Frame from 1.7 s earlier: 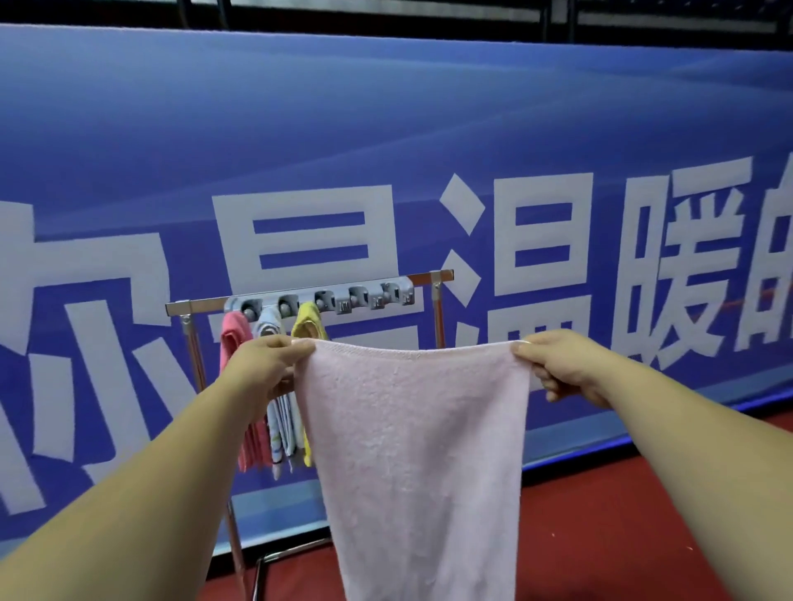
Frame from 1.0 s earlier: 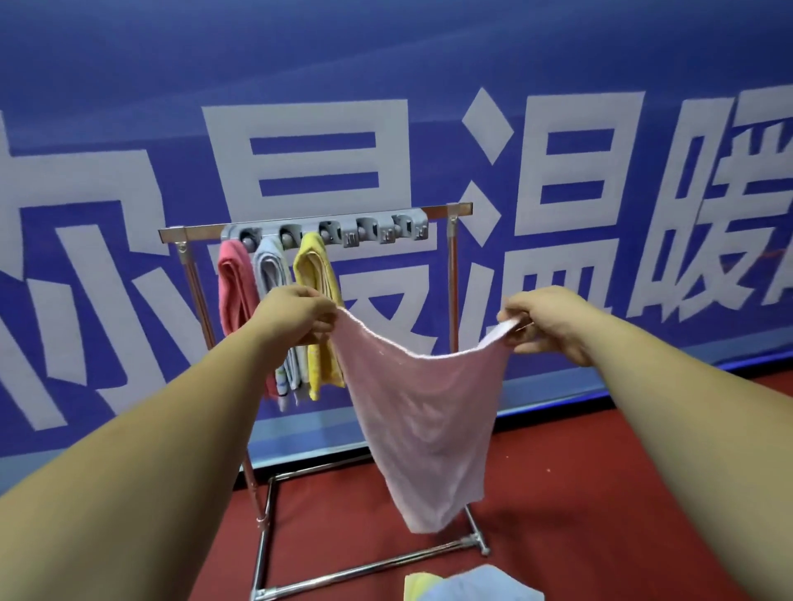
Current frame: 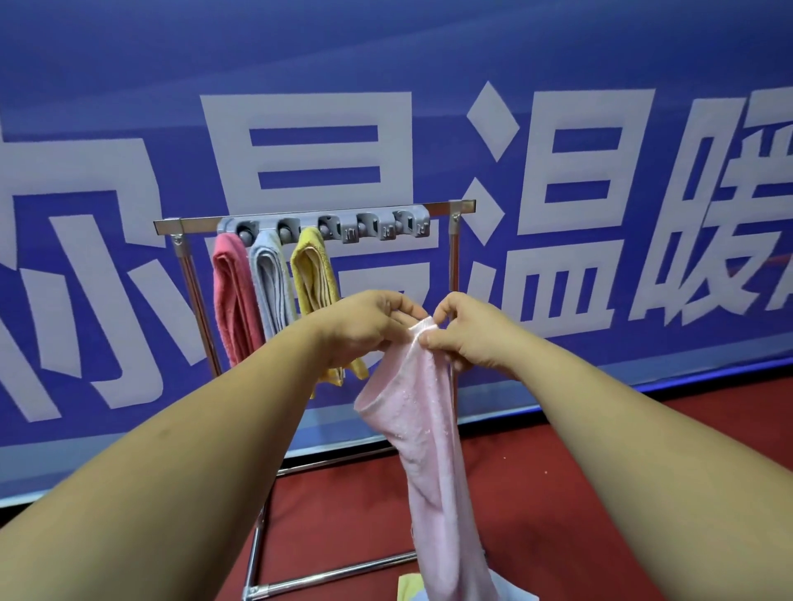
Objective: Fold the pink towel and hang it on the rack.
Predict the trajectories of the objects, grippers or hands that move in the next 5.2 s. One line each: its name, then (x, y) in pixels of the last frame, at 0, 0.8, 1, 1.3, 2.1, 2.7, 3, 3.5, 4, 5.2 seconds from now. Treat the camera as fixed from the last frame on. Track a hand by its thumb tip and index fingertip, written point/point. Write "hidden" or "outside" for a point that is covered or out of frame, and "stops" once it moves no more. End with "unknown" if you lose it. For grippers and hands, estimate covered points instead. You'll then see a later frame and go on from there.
light pink towel: (430, 459) (457, 451) (456, 448) (436, 446) (370, 448) (391, 448) (392, 450) (383, 454) (397, 433) (405, 448)
left hand: (405, 342)/(422, 331) (452, 349)/(442, 345) (435, 334)/(432, 338) (418, 329)/(427, 330) (390, 299)/(383, 331) (376, 281)/(387, 305) (375, 284)/(380, 303) (342, 324)/(344, 332) (346, 322)/(337, 334) (341, 319)/(352, 328)
right hand: (421, 337)/(435, 327) (436, 323)/(433, 333) (440, 321)/(429, 334) (443, 339)/(427, 321) (411, 329)/(419, 319) (408, 347)/(407, 330) (416, 366)/(415, 377) (430, 304)/(442, 315) (424, 301)/(440, 309) (446, 307)/(466, 319)

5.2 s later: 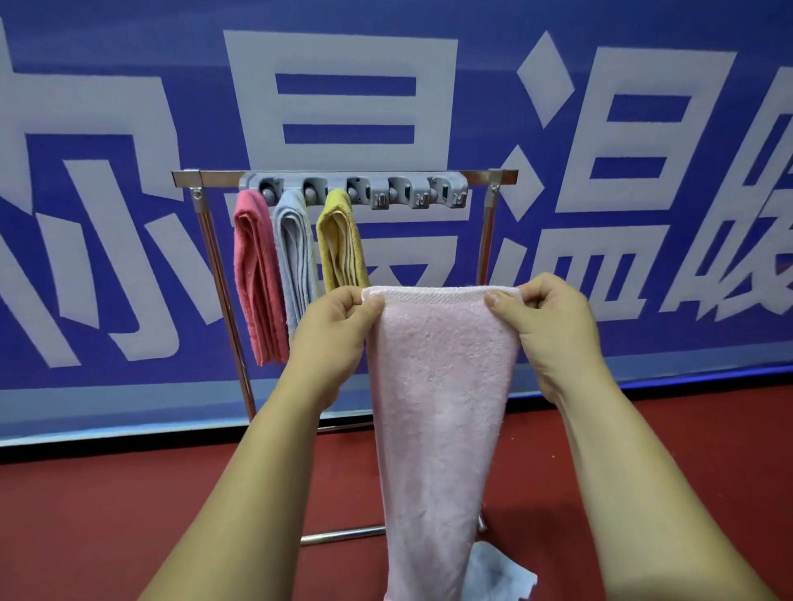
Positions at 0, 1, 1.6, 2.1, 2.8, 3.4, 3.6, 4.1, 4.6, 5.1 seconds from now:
light pink towel: (436, 440) (451, 467) (438, 470) (438, 457) (455, 451) (450, 431) (449, 423) (455, 445) (443, 501) (463, 529)
left hand: (374, 295)/(385, 306) (440, 341)/(439, 356) (448, 349)/(444, 347) (428, 340)/(434, 332) (437, 339)/(435, 344) (457, 393)/(443, 373) (455, 394)/(439, 375) (434, 387)/(441, 391) (411, 428)/(421, 409) (449, 501)/(453, 493)
right hand: (491, 291)/(513, 307) (463, 334)/(468, 321) (461, 333)/(453, 329) (458, 343)/(448, 325) (472, 303)/(458, 309) (482, 282)/(471, 290) (482, 270)/(473, 275) (467, 307)/(465, 340) (454, 452)/(449, 449) (475, 441)/(466, 441)

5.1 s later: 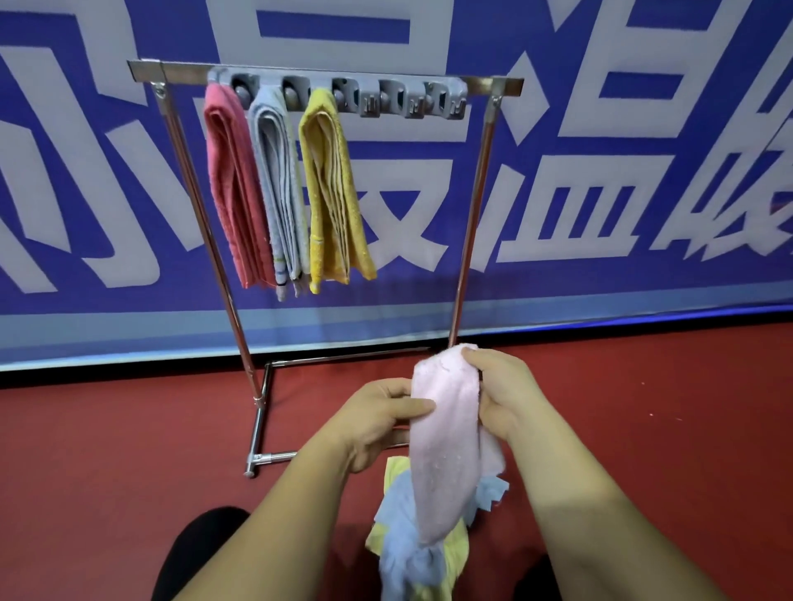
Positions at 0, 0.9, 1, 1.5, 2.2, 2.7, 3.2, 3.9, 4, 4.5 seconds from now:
light pink towel: (446, 434) (431, 404) (431, 398) (433, 411) (416, 382) (437, 392) (431, 344) (442, 343) (443, 342) (451, 369)
left hand: (434, 409)/(439, 402) (424, 367)/(424, 327) (425, 364)/(423, 324) (424, 380)/(417, 313) (416, 359)/(383, 290) (416, 335)/(377, 273) (423, 321)/(383, 264) (429, 331)/(417, 261) (425, 321)/(421, 256) (418, 285)/(415, 256)
right hand: (461, 357)/(453, 358) (433, 379)/(423, 371) (439, 383)/(428, 369) (445, 363)/(448, 352) (433, 367)/(431, 344) (478, 354)/(467, 363) (453, 365)/(447, 332) (445, 329)/(441, 326) (444, 332)/(446, 326) (454, 333)/(443, 324)

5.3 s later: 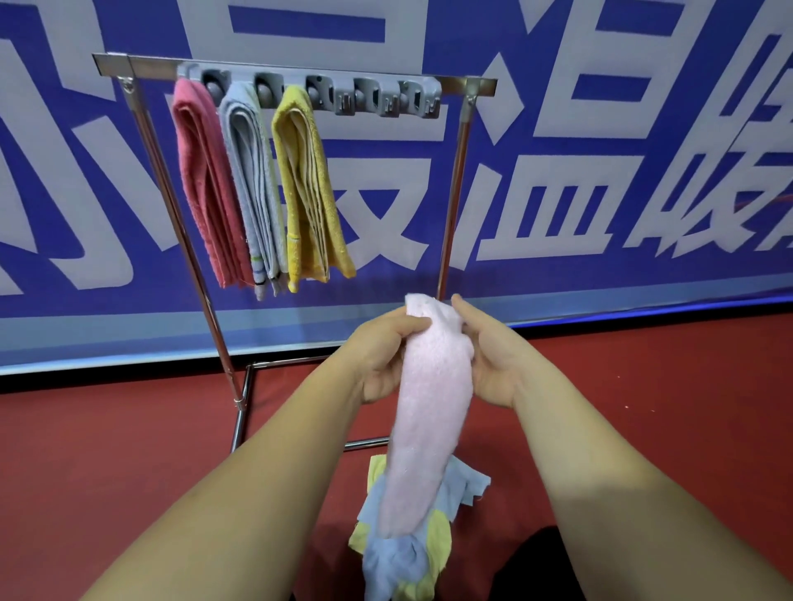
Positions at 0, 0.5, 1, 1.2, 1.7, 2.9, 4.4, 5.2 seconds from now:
light pink towel: (431, 390) (417, 326) (394, 293) (392, 282) (388, 318) (372, 208) (353, 239) (342, 240)
left hand: (428, 328)/(439, 319) (405, 264)/(396, 223) (390, 221)/(356, 182) (389, 217)/(369, 173) (401, 265)/(421, 212) (370, 76)/(383, 76) (335, 82)/(343, 75) (398, 50)/outside
right hand: (445, 307)/(424, 328) (415, 362)/(408, 340) (411, 384)/(406, 373) (433, 427)/(433, 417) (445, 207)/(424, 233) (403, 58)/(399, 65) (370, 98)/(360, 98) (507, 79)/(493, 68)

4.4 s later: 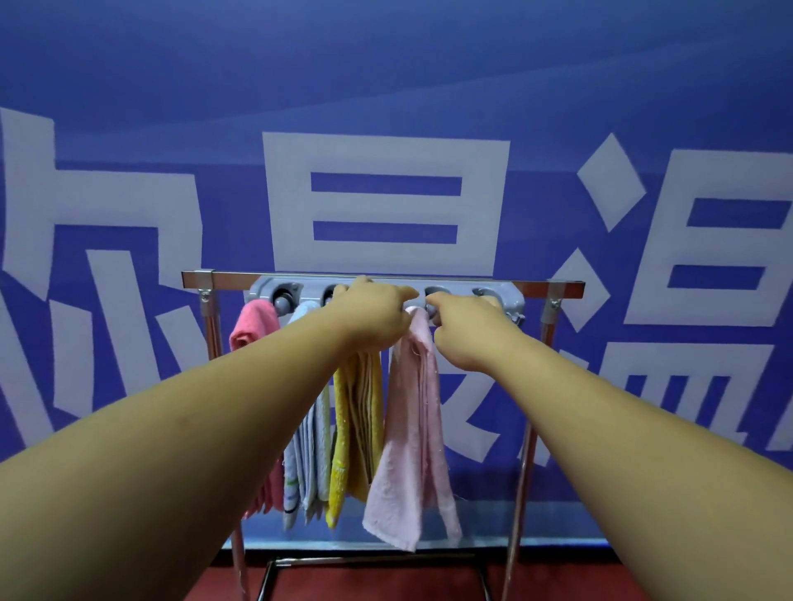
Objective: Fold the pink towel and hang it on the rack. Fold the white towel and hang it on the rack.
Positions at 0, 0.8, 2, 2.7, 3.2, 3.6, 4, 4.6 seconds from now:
light pink towel: (410, 427) (409, 473) stops
left hand: (406, 304)/(414, 290) (512, 374)/(450, 278) outside outside outside outside outside outside
right hand: (445, 321)/(433, 316) (710, 436)/(665, 394) outside outside outside outside outside outside

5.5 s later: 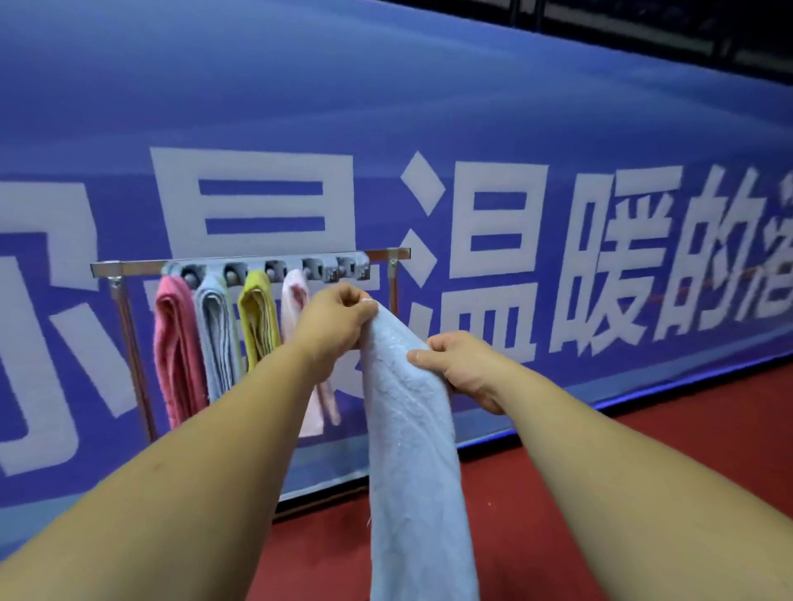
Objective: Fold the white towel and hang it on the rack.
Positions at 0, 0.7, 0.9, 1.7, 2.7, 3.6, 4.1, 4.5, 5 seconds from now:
bluish-white towel: (416, 465) (397, 419) (396, 425) (400, 443) (374, 433) (364, 453) (364, 489) (383, 504) (364, 554)
left hand: (371, 305)/(371, 308) (299, 250)/(298, 261) (282, 265)/(283, 273) (386, 298)/(378, 319) (344, 275)/(353, 280) (282, 287)/(277, 290) (313, 358)/(326, 360) (340, 402)/(355, 394) (355, 444)/(359, 425)
right hand: (409, 356)/(415, 372) (450, 304)/(480, 323) (448, 308)/(471, 325) (386, 308)/(381, 295) (379, 315)/(392, 333) (438, 368)/(457, 375) (390, 354)/(383, 345) (370, 405)/(364, 407) (356, 426)/(365, 434)

